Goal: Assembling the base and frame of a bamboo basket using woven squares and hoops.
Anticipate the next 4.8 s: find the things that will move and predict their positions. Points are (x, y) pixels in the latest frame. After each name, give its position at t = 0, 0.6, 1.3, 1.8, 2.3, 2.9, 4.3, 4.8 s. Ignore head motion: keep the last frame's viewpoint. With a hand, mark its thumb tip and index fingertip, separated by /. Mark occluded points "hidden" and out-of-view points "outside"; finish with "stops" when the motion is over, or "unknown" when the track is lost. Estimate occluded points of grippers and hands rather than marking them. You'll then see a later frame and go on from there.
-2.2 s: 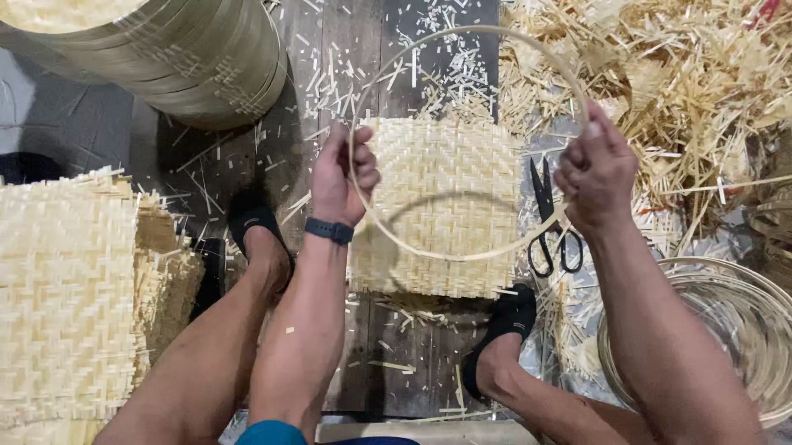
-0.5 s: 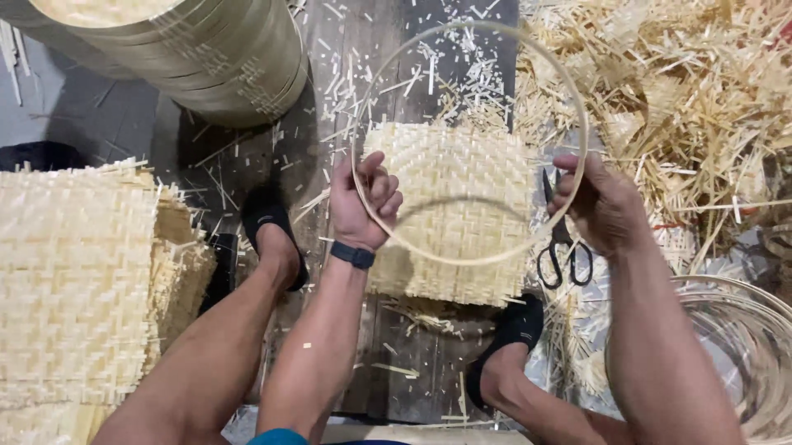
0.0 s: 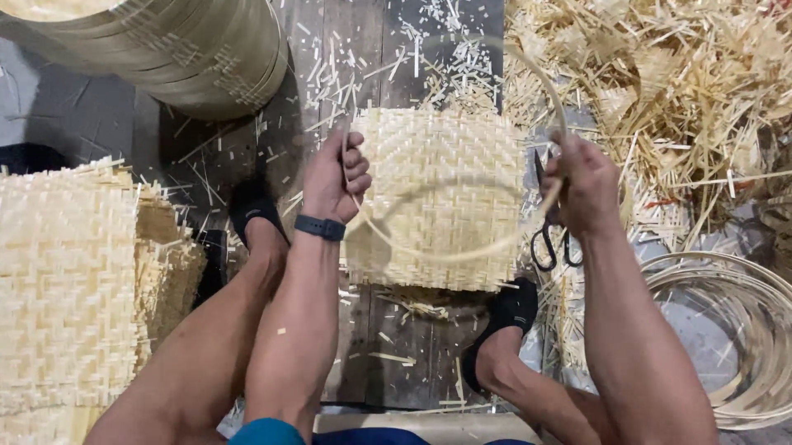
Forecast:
thin bamboo hoop: (454, 148) (432, 191) (435, 196) (435, 194) (454, 175) (442, 195) (418, 186) (453, 202)
woven bamboo mat: (433, 200) (433, 200) (433, 200) (433, 200) (470, 137) (463, 151) (434, 178) (502, 192)
left hand: (340, 127)/(357, 143) (354, 190)/(345, 181) (359, 191)/(352, 185) (367, 185)/(356, 175) (443, 103)/(442, 101) (430, 117)/(418, 134) (345, 155)/(341, 170) (311, 152)/(345, 149)
right hand: (575, 134)/(544, 150) (504, 189)/(512, 179) (509, 194)/(515, 190) (503, 191)/(511, 182) (422, 241)/(420, 197) (491, 106)/(488, 113) (513, 176)/(510, 186) (565, 175)/(526, 178)

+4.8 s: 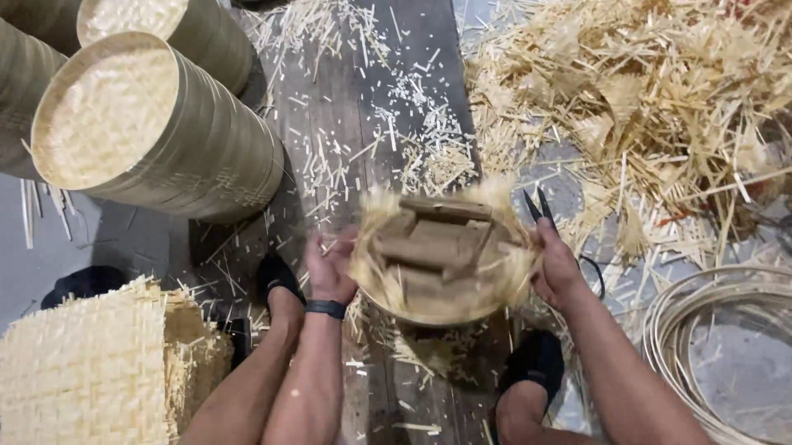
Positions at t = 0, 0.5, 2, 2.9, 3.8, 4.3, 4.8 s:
thin bamboo hoop: (443, 260) (443, 268) (437, 263) (437, 265) (434, 266) (438, 270) (432, 271)
woven bamboo mat: (443, 260) (442, 269) (435, 266) (435, 270) stops
round wooden mold: (442, 253) (444, 268) (437, 263) (437, 265) (434, 266) (438, 270) (432, 271)
black scissors: (551, 229) (553, 244) (509, 247) (523, 234) (517, 233) (518, 232) (510, 238)
left hand: (310, 236)/(341, 228) (454, 229)/(398, 229) (476, 283)/(463, 232) (461, 305)/(477, 254) (470, 314)/(450, 255) (447, 330)/(456, 272) (464, 286)/(414, 238)
right hand: (551, 217)/(515, 225) (559, 283)/(583, 258) (526, 277)/(550, 263) (548, 257)/(572, 252) (546, 253)/(559, 258) (547, 248)/(561, 250) (545, 260)/(556, 260)

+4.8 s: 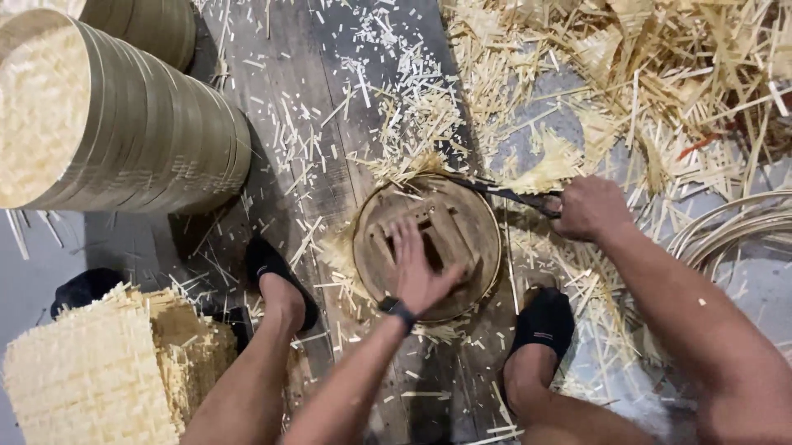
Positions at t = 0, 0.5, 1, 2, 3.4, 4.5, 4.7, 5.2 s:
thin bamboo hoop: (427, 247) (425, 244) (424, 250) (424, 246) (430, 253) (432, 259) (431, 261) (439, 236)
round wooden mold: (427, 247) (425, 244) (424, 250) (424, 246) (430, 253) (432, 259) (431, 261) (439, 235)
black scissors: (517, 195) (522, 193) (533, 195) (517, 194) (506, 163) (584, 171) stops
left hand: (464, 260)/(404, 213) (463, 268)/(433, 208) (447, 294)/(452, 229) (461, 284)/(434, 228) (418, 309)/(448, 256) (385, 194)/(370, 210) (363, 230)/(358, 231) (414, 303)/(416, 304)
right hand: (558, 218)/(570, 217) (554, 200)/(572, 208) (546, 201)/(572, 199) (544, 213)/(570, 201) (535, 186)/(552, 187) (499, 268)/(512, 268) (499, 282)/(504, 279) (510, 255)/(515, 251)

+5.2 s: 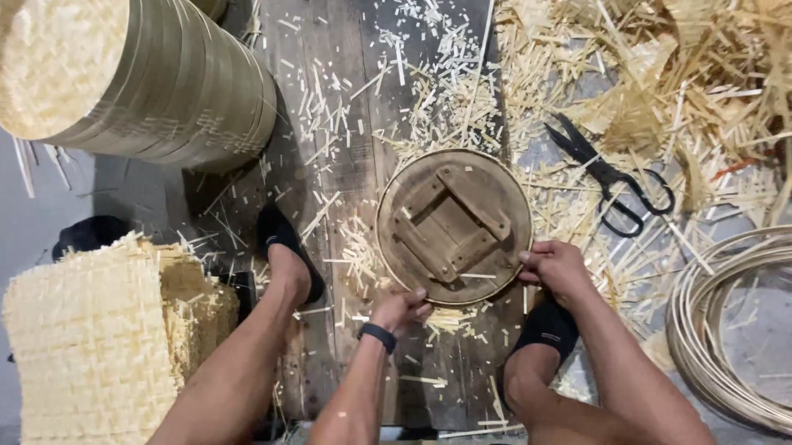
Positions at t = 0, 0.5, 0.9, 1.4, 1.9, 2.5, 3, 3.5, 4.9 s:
thin bamboo hoop: (454, 227) (458, 224) (495, 192) (374, 174) (432, 195) (79, 44) outside (23, 70) (23, 70)
woven bamboo mat: hidden hidden (493, 188) (374, 174) (432, 195) (79, 44) outside (23, 70) (23, 70)
round wooden mold: (454, 227) (457, 223) (503, 215) (476, 231) (461, 227) (443, 223) stops
woven bamboo mat: (87, 346) (87, 346) (87, 346) (87, 346) (87, 346) (87, 346) (87, 346) (79, 377) (460, 232)
left hand: (421, 291)/(422, 293) (420, 276)/(409, 270) (448, 255)/(431, 208) (256, 134)/(276, 180) (450, 198)/(436, 170) (196, 98)/(206, 96) (97, 117)/(99, 85) (185, 346)/(110, 343) (469, 327)/(480, 291)
right hand: (524, 253)/(528, 250) (511, 233)/(531, 211) (551, 190)/(504, 179) (549, 242)/(504, 236) (509, 294)/(513, 296) (517, 295)/(526, 303) (514, 299)/(528, 307) (521, 295)/(528, 297) (537, 237)/(546, 242)

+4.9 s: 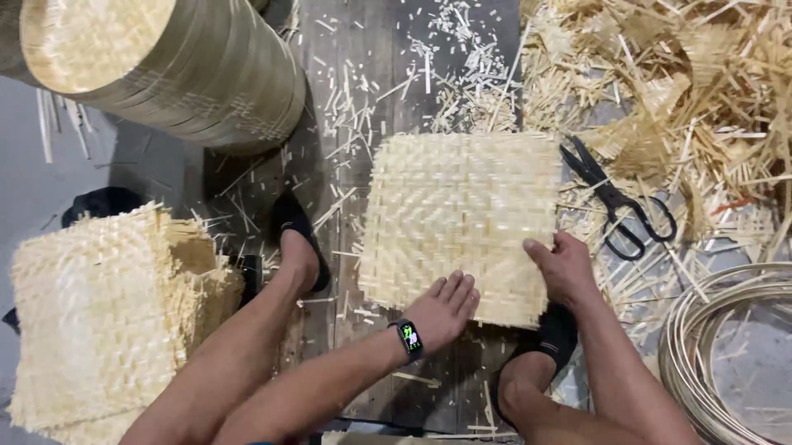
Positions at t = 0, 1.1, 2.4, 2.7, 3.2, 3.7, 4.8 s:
woven bamboo mat: (460, 229) (518, 246) (462, 213) (475, 206) stops
thin bamboo hoop: hidden hidden outside outside (579, 179) (478, 174) (478, 203)
left hand: (460, 318)/(474, 285) (501, 310)/(499, 302) (406, 215)/(377, 195) (415, 195)/(367, 160) (436, 127)/(454, 144) (379, 153)/(389, 161) (410, 213)/(403, 208)
right hand: (529, 243)/(536, 249) (465, 267)/(465, 233) outside outside (783, 102)/(733, 155) (592, 172)/(595, 166) (561, 192)/(569, 188)

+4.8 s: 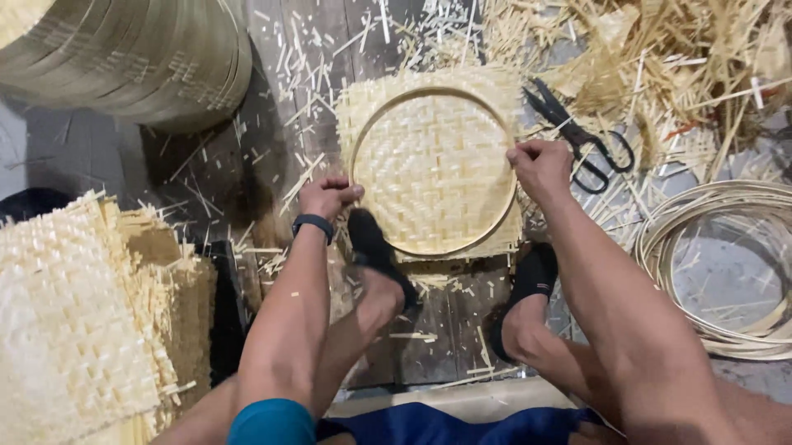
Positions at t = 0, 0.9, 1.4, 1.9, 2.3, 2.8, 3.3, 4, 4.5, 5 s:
round wooden mold: hidden hidden hidden hidden hidden hidden hidden (424, 188) (431, 186) (435, 177)
black scissors: (575, 135) (575, 135) (575, 135) (575, 135) (575, 135) (575, 135) (575, 135) (531, 144) (537, 180) (507, 185)
woven bamboo mat: (431, 164) (447, 148) (435, 156) (436, 162) (430, 169) (448, 123) (411, 172) (419, 192) (426, 190) (430, 179)
thin bamboo hoop: (433, 171) (452, 153) (435, 157) (436, 163) (430, 172) (447, 127) (410, 176) (419, 192) (429, 190) (432, 179)
left hand: (360, 189)/(350, 184) (438, 92)/(440, 77) (425, 81)/(423, 88) (419, 87)/(407, 107) (368, 110)/(363, 134) (316, 108)/(319, 120) (315, 162)/(340, 156) (383, 124)/(374, 95) (414, 131)/(405, 121) (477, 198)/(412, 151)
right hand: (513, 152)/(519, 147) (417, 245)/(410, 200) (441, 83)/(438, 82) (473, 82)/(476, 110) (471, 84)/(472, 113) (625, 103)/(640, 124) (494, 157)/(477, 162) (543, 182)/(552, 173) (537, 215)/(548, 213) (521, 215)/(537, 212)

